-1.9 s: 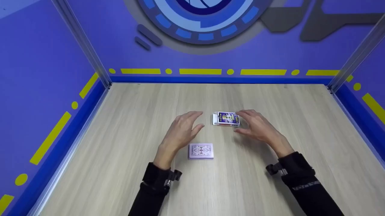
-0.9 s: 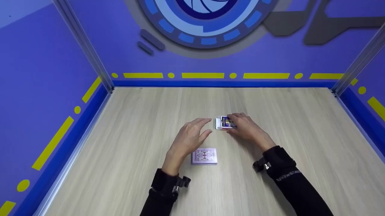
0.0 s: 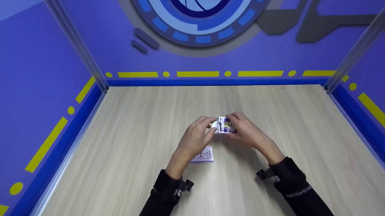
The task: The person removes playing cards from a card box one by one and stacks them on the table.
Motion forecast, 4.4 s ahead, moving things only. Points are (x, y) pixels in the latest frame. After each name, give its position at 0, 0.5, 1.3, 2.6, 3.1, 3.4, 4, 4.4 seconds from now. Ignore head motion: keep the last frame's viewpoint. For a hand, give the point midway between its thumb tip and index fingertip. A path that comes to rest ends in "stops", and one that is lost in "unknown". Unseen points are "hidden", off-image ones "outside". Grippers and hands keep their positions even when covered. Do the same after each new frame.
purple card box: (227, 125) (229, 129) (233, 132) (229, 134) (231, 132) (232, 131) (231, 133) (234, 130)
left hand: (218, 126) (219, 128) (221, 133) (218, 135) (213, 131) (215, 129) (218, 136) (210, 132)
right hand: (229, 128) (230, 132) (233, 136) (230, 137) (232, 135) (232, 135) (231, 135) (234, 133)

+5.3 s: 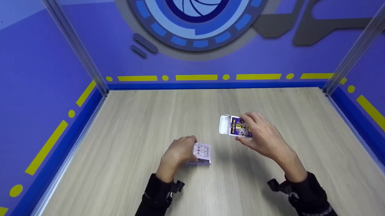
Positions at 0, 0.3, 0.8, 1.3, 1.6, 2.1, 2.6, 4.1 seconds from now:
purple card box: (239, 127) (239, 127) (239, 127) (239, 127) (239, 127) (239, 127) (239, 127) (229, 136)
pink-backed playing card: (199, 151) (199, 155) (198, 156) (201, 156) (203, 156) (205, 157) (205, 157) (201, 158)
left hand: (198, 154) (197, 160) (197, 161) (205, 160) (207, 159) (205, 160) (204, 161) (219, 135)
right hand: (240, 131) (240, 131) (240, 131) (240, 131) (240, 132) (240, 132) (240, 132) (229, 140)

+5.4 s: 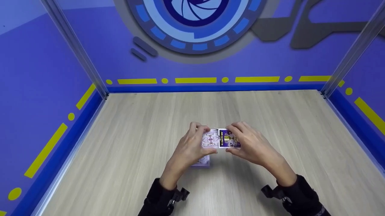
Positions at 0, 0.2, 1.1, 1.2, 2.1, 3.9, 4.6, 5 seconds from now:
purple card box: (229, 138) (229, 139) (242, 130) (242, 130) (242, 130) (241, 130) (230, 137) (227, 138)
pink-backed playing card: (209, 139) (209, 140) (198, 143) (198, 146) (201, 157) (203, 162) stops
left hand: (215, 142) (215, 144) (199, 146) (200, 149) (201, 161) (205, 154) (218, 136) (217, 138)
right hand: (228, 142) (228, 143) (242, 133) (242, 133) (241, 134) (242, 134) (231, 139) (227, 142)

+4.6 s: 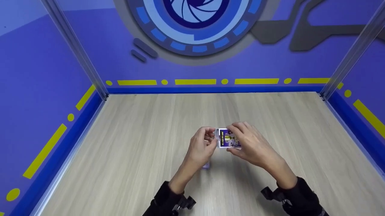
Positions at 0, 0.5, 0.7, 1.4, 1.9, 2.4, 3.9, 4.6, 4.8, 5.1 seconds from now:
purple card box: (229, 138) (227, 140) (226, 141) (225, 142) (229, 139) (227, 141) (238, 133) stops
pink-backed playing card: hidden hidden hidden (213, 142) (210, 138) (209, 142) (199, 155) (200, 159) stops
left hand: (218, 137) (217, 139) (216, 140) (215, 141) (208, 135) (213, 146) (198, 158) (198, 163) stops
right hand: (230, 141) (227, 143) (226, 144) (225, 144) (228, 142) (226, 144) (238, 136) stops

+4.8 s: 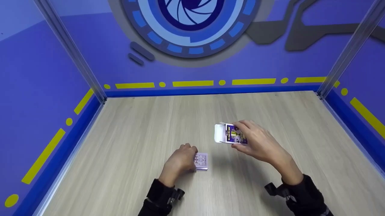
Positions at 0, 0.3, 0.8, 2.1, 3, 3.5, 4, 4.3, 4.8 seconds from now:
purple card box: (235, 134) (235, 134) (235, 134) (234, 135) (224, 142) (226, 141) (228, 138) (227, 140) (230, 136)
pink-backed playing card: hidden hidden hidden hidden hidden (211, 141) (206, 139) (206, 141) (200, 138)
left hand: (197, 165) (198, 166) (204, 165) (207, 145) (214, 142) (210, 137) (206, 135) (212, 143) (201, 140)
right hand: (235, 138) (235, 137) (235, 138) (235, 138) (224, 145) (225, 143) (227, 142) (226, 143) (230, 140)

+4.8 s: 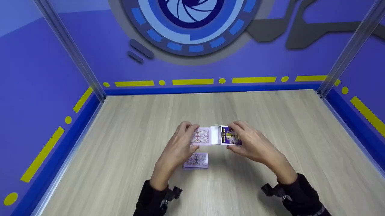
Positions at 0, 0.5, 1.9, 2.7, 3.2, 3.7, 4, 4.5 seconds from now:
purple card box: (230, 135) (236, 131) (236, 132) (235, 132) (235, 132) (233, 134) (229, 137) (225, 141)
pink-backed playing card: (200, 136) (196, 143) (198, 159) (202, 160) stops
left hand: (201, 139) (197, 145) (197, 164) (205, 163) (205, 164) (208, 138) (216, 139) (215, 140)

